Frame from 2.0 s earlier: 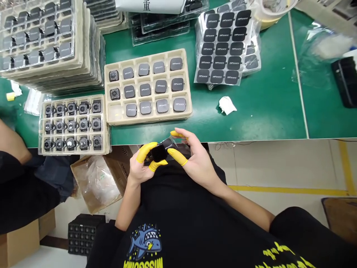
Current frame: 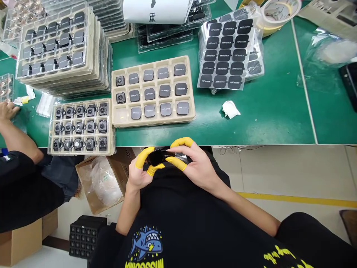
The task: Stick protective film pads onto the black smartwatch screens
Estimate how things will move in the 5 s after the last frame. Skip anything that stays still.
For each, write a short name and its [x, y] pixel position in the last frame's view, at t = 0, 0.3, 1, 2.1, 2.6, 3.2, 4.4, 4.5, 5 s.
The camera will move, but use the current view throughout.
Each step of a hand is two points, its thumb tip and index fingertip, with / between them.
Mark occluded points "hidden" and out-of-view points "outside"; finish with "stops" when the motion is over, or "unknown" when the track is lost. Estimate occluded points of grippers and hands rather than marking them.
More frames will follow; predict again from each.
black protective film pad with logo: [169, 155] [168, 155] [170, 151] [170, 157] [156, 157] [155, 158] [159, 157] [159, 156] [155, 150]
clear plastic backing sheet: [180, 159] [181, 159] [173, 161] [176, 158] [173, 165] [174, 166] [173, 160] [171, 171] [164, 170]
left hand: [160, 166]/[152, 150] [161, 166]/[153, 149] [163, 168]/[154, 150] [165, 166]/[154, 144] [165, 175]/[157, 146] [167, 175]/[158, 145] [165, 172]/[159, 148] [166, 170]/[160, 149] [160, 163]/[154, 145]
right hand: [168, 157]/[166, 152] [173, 155]/[169, 146] [173, 152]/[170, 154] [178, 158]/[178, 159] [159, 153]/[163, 155] [157, 154]/[163, 155] [152, 168]/[158, 154] [150, 164]/[162, 158] [150, 156]/[154, 153]

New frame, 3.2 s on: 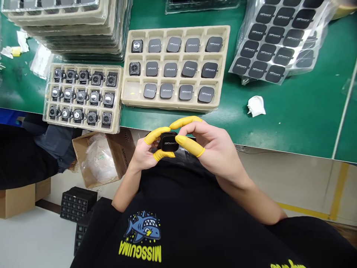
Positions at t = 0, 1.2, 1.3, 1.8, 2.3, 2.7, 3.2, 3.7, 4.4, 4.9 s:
black smartwatch body: [168, 141] [170, 142] [169, 142] [165, 135] [131, 87] stops
black smartwatch body: [134, 69] [134, 69] [134, 69] [134, 69] [134, 69] [134, 69] [132, 67] [167, 135] [171, 143] [166, 142]
black protective film pad with logo: [170, 141] [171, 142] [171, 141] [166, 134] [144, 106] [130, 88] stops
clear plastic backing sheet: [185, 154] [184, 148] [179, 159] [170, 157] [156, 143] [152, 140] [148, 141] hidden hidden hidden
left hand: [174, 163]/[170, 129] [172, 159]/[170, 133] [173, 157]/[171, 134] [167, 149]/[164, 129] [141, 142]/[134, 130] [135, 143]/[135, 138] [132, 140]/[137, 137] [160, 144]/[160, 130] [177, 156]/[171, 133] [174, 153]/[169, 131]
right hand: [173, 138]/[177, 140] [161, 152]/[169, 139] [160, 148]/[172, 144] [159, 140]/[163, 138] [127, 79]/[128, 83] [128, 73]/[131, 69] [132, 72]/[130, 64] [159, 137]/[160, 132] [172, 136]/[173, 137] [171, 139]/[169, 138]

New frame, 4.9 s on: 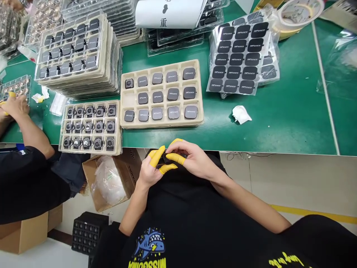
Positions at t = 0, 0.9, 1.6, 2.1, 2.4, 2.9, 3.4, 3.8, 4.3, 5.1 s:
white wiping cloth: [241, 115] [241, 115] [241, 115] [237, 115] [180, 161] [177, 161] [173, 167] [174, 167] [178, 151] [181, 158]
black smartwatch body: [165, 159] [158, 156] [164, 155] [172, 152] [172, 156] [169, 160] [171, 160] [169, 159] [164, 158] [164, 159]
clear plastic backing sheet: hidden [177, 155] [184, 156] [195, 155] [192, 165] [188, 183] [187, 187] [183, 184] [183, 177] [189, 178]
left hand: [174, 169]/[165, 148] [163, 162]/[152, 148] [171, 160]/[163, 147] [183, 163]/[171, 144] [183, 174]/[176, 148] [178, 179]/[174, 152] [177, 178]/[175, 153] [172, 180]/[171, 152] [171, 176]/[164, 148] [169, 181]/[163, 148]
right hand: [167, 156]/[166, 155] [327, 49]/[336, 51] [320, 65]/[319, 62] [238, 118]/[231, 112] [193, 161]/[178, 160] [184, 163]/[172, 164] [181, 167]/[171, 172] [181, 167]/[172, 174] [185, 151]/[172, 155] [187, 155]/[175, 158]

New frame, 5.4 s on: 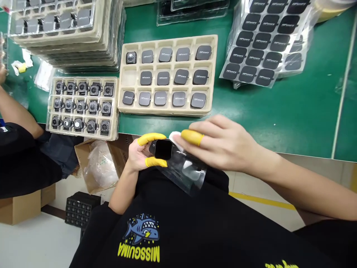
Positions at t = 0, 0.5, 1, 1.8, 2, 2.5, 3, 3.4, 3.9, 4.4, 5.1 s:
white wiping cloth: [176, 140] [170, 161] [182, 139] [169, 144] [181, 137] [170, 156] [186, 137] [187, 145] [209, 131] [249, 111] [249, 111]
black smartwatch body: [162, 149] [164, 151] [159, 147] [160, 146] [160, 145] [159, 147] [155, 145] [155, 146] [156, 146] [157, 143] [152, 151]
clear plastic backing sheet: [186, 171] [185, 181] [184, 167] [181, 167] [183, 164] [179, 173] [182, 161] [184, 166] [186, 161] [184, 155] [177, 144]
left hand: [165, 173]/[162, 138] [165, 176]/[165, 140] [164, 166]/[162, 135] [167, 164]/[163, 136] [166, 163]/[160, 134] [165, 168]/[160, 137] [161, 164]/[151, 134] [162, 167]/[153, 134] [163, 166]/[153, 134] [166, 160]/[153, 131] [157, 171]/[152, 140]
right hand: [184, 143]/[173, 145] [179, 162]/[168, 163] [189, 140]/[178, 144] [177, 142]/[175, 145] [189, 136]/[175, 137] [179, 154]/[168, 153] [199, 134]/[179, 134] [197, 140]/[180, 143] [217, 127]/[208, 129] [250, 116]/[258, 103] [182, 141]/[179, 129]

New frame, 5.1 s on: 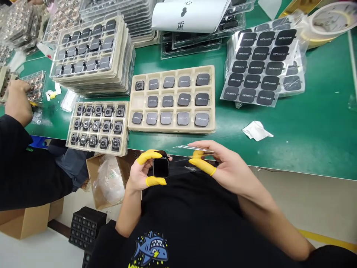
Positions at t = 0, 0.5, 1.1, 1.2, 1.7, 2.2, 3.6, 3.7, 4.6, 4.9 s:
black smartwatch body: [161, 167] [162, 167] [173, 172] [173, 174] [160, 171] [167, 169] stops
black protective film pad with logo: [162, 154] [167, 150] [178, 156] [179, 158] [167, 156] [171, 153] [171, 154] [172, 154] [177, 155] [179, 161]
clear plastic backing sheet: [184, 162] [186, 165] [192, 167] [192, 169] [186, 163] [188, 167] [185, 183] [187, 183] [184, 172] [184, 173]
left hand: [165, 188]/[160, 157] [168, 186]/[161, 157] [183, 188]/[173, 163] [184, 191]/[173, 165] [168, 181]/[155, 159] [173, 182]/[162, 158] [179, 186]/[166, 160] stops
right hand: [189, 159]/[186, 147] [197, 152]/[195, 135] [184, 160]/[179, 147] [184, 162]/[181, 151] [182, 162]/[188, 146] [178, 164]/[173, 152] [177, 155]/[180, 157] [178, 154]/[181, 158] [182, 157]/[181, 160] [185, 165]/[187, 166]

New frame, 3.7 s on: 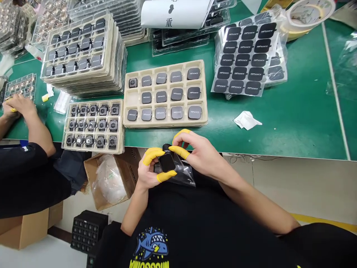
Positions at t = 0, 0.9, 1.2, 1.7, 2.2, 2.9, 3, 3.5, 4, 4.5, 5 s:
black protective film pad with logo: [167, 147] [172, 148] [174, 153] [181, 163] [161, 159] stops
clear plastic backing sheet: [184, 173] [180, 164] [180, 165] [178, 163] [178, 165] stops
left hand: [176, 176]/[163, 153] [176, 179]/[163, 154] [175, 177]/[163, 155] [173, 177]/[161, 153] [172, 178]/[158, 150] stops
right hand: [173, 146]/[176, 150] [177, 150]/[177, 153] [181, 156]/[183, 158] [185, 159]/[190, 160] [163, 157]/[173, 158] [161, 160]/[172, 160] [161, 160]/[172, 160] [163, 157]/[171, 159] [159, 159]/[171, 158] stops

